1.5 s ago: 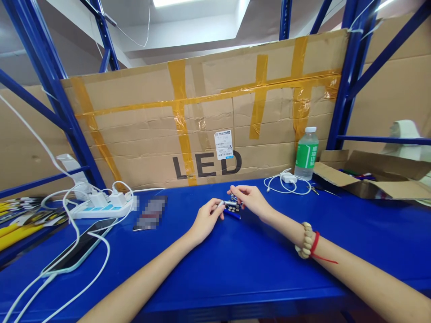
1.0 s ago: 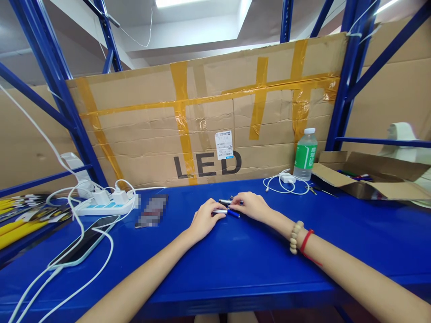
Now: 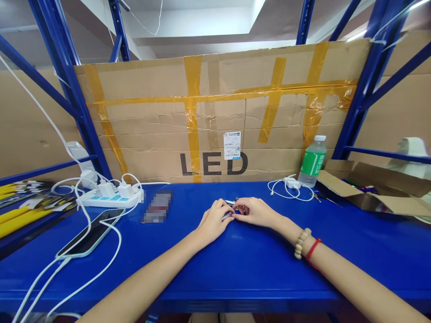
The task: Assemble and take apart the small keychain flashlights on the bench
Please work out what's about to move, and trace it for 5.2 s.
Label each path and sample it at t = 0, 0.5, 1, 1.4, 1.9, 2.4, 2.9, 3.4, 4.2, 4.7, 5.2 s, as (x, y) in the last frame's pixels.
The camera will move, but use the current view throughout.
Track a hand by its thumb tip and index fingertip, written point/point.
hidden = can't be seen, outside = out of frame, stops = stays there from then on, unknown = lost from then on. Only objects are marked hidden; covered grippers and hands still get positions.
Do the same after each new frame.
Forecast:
silver keychain flashlight barrel: (226, 213) (225, 212) (224, 211) (219, 212) (225, 218) (223, 207) (225, 205) (219, 201) (221, 211) (222, 211) (215, 209)
left hand: (233, 217)/(235, 216) (233, 212)/(228, 208) (224, 214)/(220, 215) (220, 216)/(215, 219) (225, 221)/(218, 226) (224, 211)/(221, 219) (226, 209)/(222, 210) (222, 205)/(219, 205) (224, 217)/(221, 215) (228, 214)/(220, 218) (222, 213)/(217, 213)
right hand: (233, 215)/(234, 213) (234, 214)/(231, 211) (234, 214)/(235, 212) (238, 194)/(240, 206) (244, 195)/(249, 204) (238, 202)/(246, 206) (236, 209)/(236, 208) (241, 200)/(241, 200) (239, 214)/(240, 211) (242, 209)/(242, 208) (241, 214)/(241, 211)

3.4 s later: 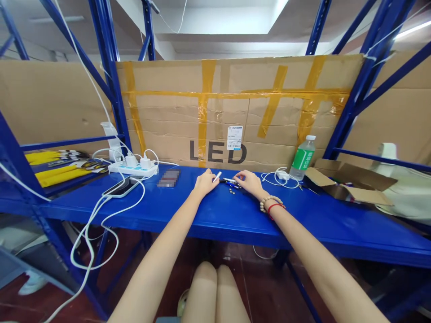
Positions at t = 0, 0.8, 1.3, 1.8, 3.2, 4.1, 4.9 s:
black keychain flashlight: (224, 180) (224, 180) (224, 180) (219, 181) hidden (211, 179) hidden
left hand: (219, 178)/(217, 181) (219, 188)/(217, 187) (222, 186)/(216, 189) (219, 185)/(214, 186) (220, 179)/(215, 177) (210, 181)/(209, 178) (218, 178)/(216, 171)
right hand: (234, 178)/(235, 179) (231, 188)/(233, 187) (234, 185)/(235, 185) (233, 188)/(234, 187) (227, 181)/(229, 180) (232, 182)/(234, 182) (229, 178)/(229, 178)

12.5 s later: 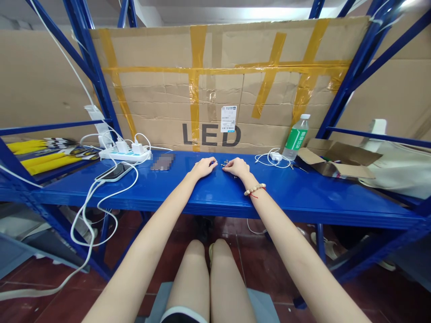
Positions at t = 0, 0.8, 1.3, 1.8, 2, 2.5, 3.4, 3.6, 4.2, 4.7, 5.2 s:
right hand: (223, 169)/(225, 168) (221, 170)/(223, 169) (222, 170)/(222, 169) (220, 159)/(219, 159) (219, 160)/(218, 160) (217, 160)/(218, 161) (238, 163)/(233, 158) (237, 163)/(233, 160) (231, 166)/(231, 165) (229, 166)/(230, 166) (228, 156)/(229, 157)

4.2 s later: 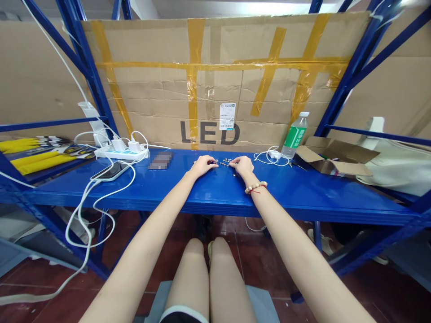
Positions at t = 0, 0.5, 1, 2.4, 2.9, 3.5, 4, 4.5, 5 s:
right hand: (230, 164)/(230, 163) (228, 165)/(229, 164) (227, 155)/(228, 155) (220, 160)/(220, 161) stops

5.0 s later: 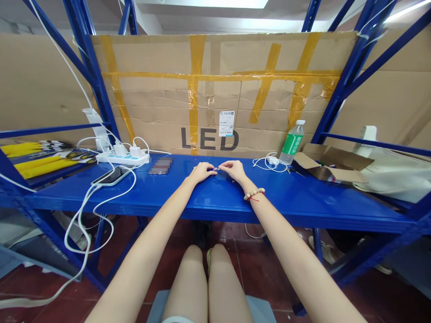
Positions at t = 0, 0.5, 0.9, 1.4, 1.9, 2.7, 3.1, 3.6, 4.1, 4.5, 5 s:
blue keychain flashlight: (214, 169) (214, 169) (214, 169) (215, 168) (215, 167) hidden hidden hidden (218, 159) stops
left hand: (217, 173)/(216, 171) (217, 173)/(216, 171) (217, 172)/(216, 171) (218, 170)/(217, 171) (218, 168)/(218, 171) (219, 165)/(221, 166) (220, 165)/(222, 164) (218, 163)/(222, 161) (216, 162)/(220, 161) stops

